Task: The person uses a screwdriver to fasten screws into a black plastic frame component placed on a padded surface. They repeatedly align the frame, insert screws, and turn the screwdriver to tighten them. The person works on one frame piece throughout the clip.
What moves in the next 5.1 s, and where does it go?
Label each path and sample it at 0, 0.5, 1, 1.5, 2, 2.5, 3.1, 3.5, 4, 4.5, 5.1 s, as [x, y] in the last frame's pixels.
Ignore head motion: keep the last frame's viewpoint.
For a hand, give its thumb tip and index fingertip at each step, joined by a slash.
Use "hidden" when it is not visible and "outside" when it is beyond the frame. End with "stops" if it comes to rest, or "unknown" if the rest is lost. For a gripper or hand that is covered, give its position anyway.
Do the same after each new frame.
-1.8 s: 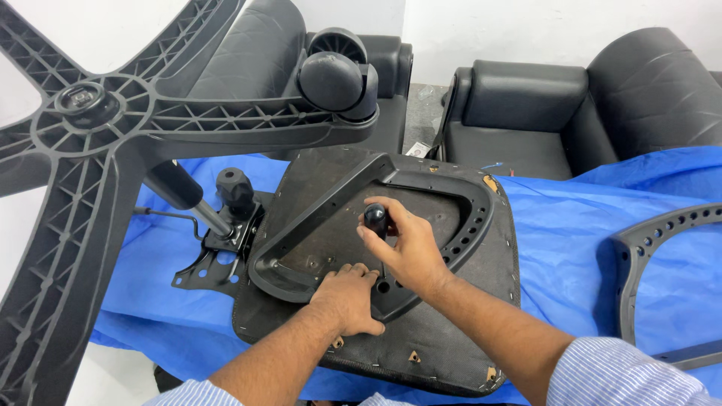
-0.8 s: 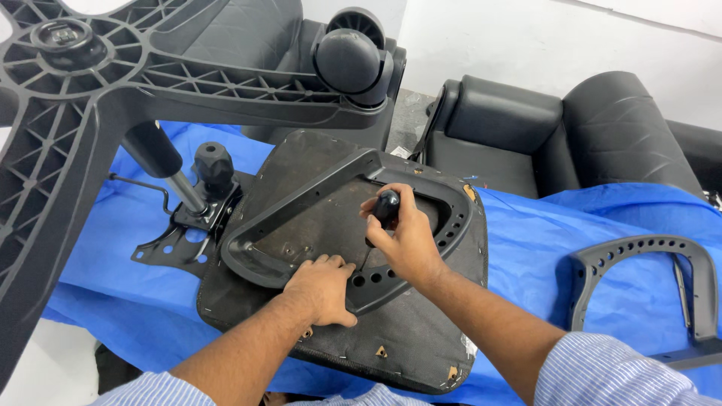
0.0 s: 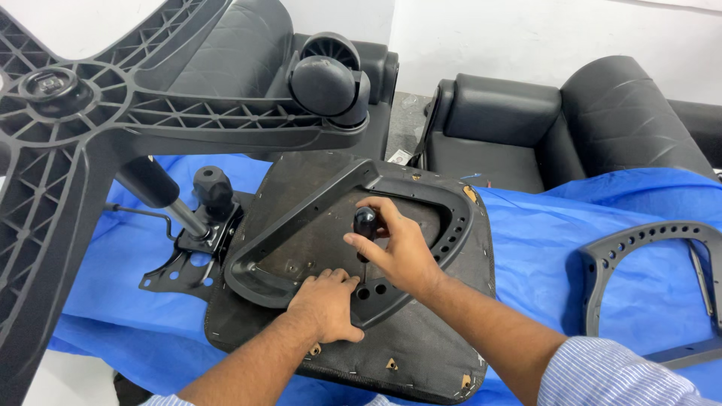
right hand: [349, 240]/[359, 210] [362, 237]/[366, 215] [351, 247]/[360, 207] [356, 240]/[362, 216] [353, 233]/[366, 203] [363, 234]/[366, 216] [358, 231]/[369, 210] [363, 236]/[370, 211] [359, 240]/[368, 225] [376, 212]/[365, 227] [378, 212]/[368, 222]

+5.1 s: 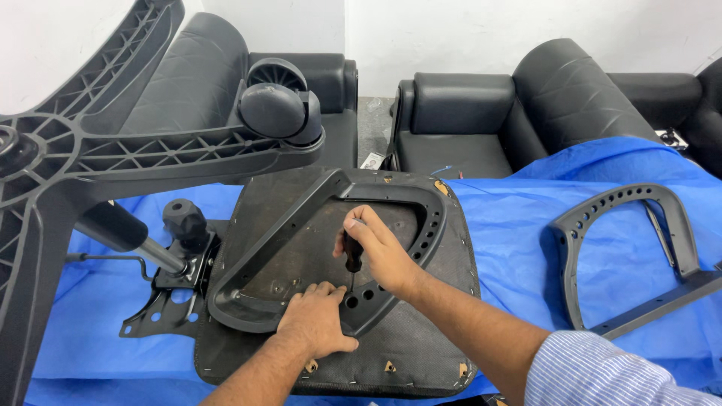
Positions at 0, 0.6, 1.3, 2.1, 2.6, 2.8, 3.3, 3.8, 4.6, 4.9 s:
right hand: [351, 221]/[343, 233] [340, 227]/[338, 233] [336, 223]/[333, 229] [326, 236]/[320, 236] [330, 229]/[329, 230] [329, 231]/[322, 235] [332, 228]/[325, 232] [335, 223]/[330, 228] [335, 223]/[327, 229] [325, 228]/[322, 233]

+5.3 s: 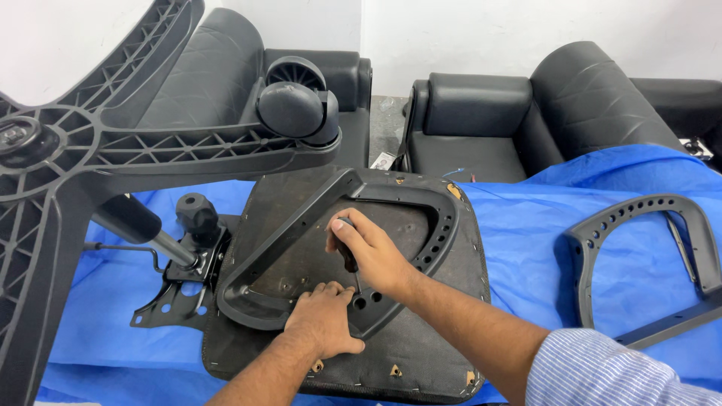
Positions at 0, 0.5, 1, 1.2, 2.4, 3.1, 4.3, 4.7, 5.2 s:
black-handled screwdriver: [349, 250] [346, 250] [342, 249] [338, 250] [370, 238] [372, 233] [372, 226] [376, 238] [374, 240]
left hand: [358, 349]/[347, 288] [359, 350]/[347, 289] [359, 348]/[347, 289] [360, 348]/[346, 288] [347, 342]/[344, 289] [352, 346]/[347, 292] [382, 345]/[350, 290] stops
right hand: [337, 222]/[329, 235] [332, 231]/[328, 235] [320, 246]/[333, 239] [317, 251]/[327, 244] [352, 235]/[356, 226] [356, 231]/[366, 219] [368, 224]/[369, 190] [368, 226]/[364, 210] [364, 233]/[358, 209]

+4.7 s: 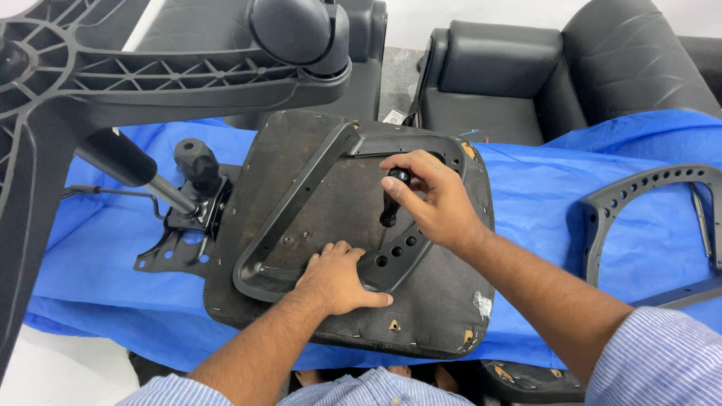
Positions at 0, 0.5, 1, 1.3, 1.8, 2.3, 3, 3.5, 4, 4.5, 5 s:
black-handled screwdriver: [394, 200] [391, 201] [391, 198] [397, 197] [397, 197] [390, 198] [395, 197] [394, 188] [395, 185] [408, 180] [422, 178]
black plastic armrest frame with holes: [297, 195] [296, 196] [297, 196] [295, 195] [295, 195] [296, 195] [300, 194] [295, 193] [297, 207] [306, 201] [306, 220]
right hand: [387, 186]/[384, 169] [381, 192]/[378, 167] [388, 192]/[386, 164] [398, 186]/[393, 160] [397, 183]/[394, 153] [390, 190]/[383, 161] [392, 190]/[387, 162] [387, 193]/[391, 146] [389, 189]/[388, 144] [398, 186]/[402, 140] [413, 183]/[417, 141]

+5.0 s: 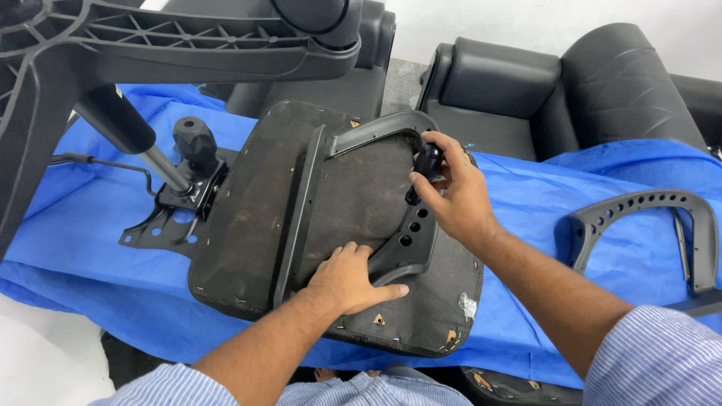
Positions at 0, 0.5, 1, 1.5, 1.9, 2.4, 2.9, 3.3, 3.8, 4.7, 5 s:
black-handled screwdriver: [423, 175] [415, 170] [434, 165] [437, 161] [437, 162] [436, 165] [435, 162] [439, 164] [428, 164] [434, 174] [441, 174]
left hand: [404, 296]/[364, 255] [420, 275]/[376, 257] [363, 270]/[343, 231] [366, 280]/[340, 225] [374, 283]/[340, 224] [366, 273]/[341, 226] [370, 269]/[340, 223] [370, 272]/[341, 224] [367, 271]/[339, 224] [363, 274]/[336, 226] [361, 279]/[334, 229]
right hand: [413, 179]/[422, 137] [407, 174]/[412, 132] [427, 166]/[441, 131] [430, 161]/[446, 125] [428, 159]/[447, 127] [429, 160]/[439, 136] [425, 155]/[440, 128] [431, 149]/[441, 136] [422, 152]/[437, 154] [426, 167]/[444, 148] [438, 161]/[443, 136]

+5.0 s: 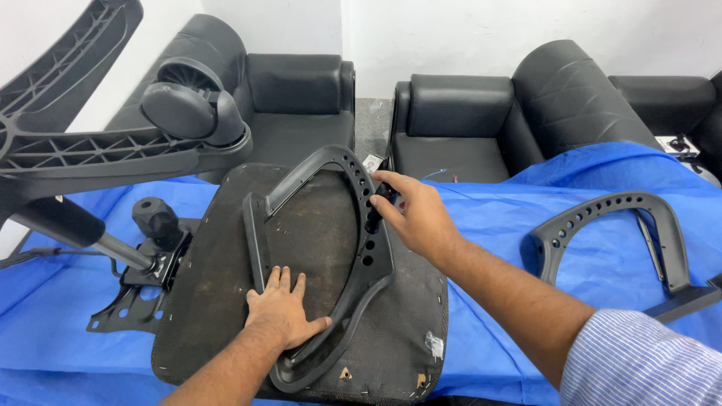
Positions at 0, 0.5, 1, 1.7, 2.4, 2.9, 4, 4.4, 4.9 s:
left hand: [329, 324]/[300, 275] [331, 336]/[300, 276] stops
right hand: [371, 200]/[373, 174] [378, 194]/[377, 174] [386, 192]/[381, 178] [370, 194]/[364, 179] [372, 192]/[372, 183] [373, 192]/[367, 180] [370, 201]/[375, 181] [365, 205]/[369, 179] [363, 203]/[375, 178]

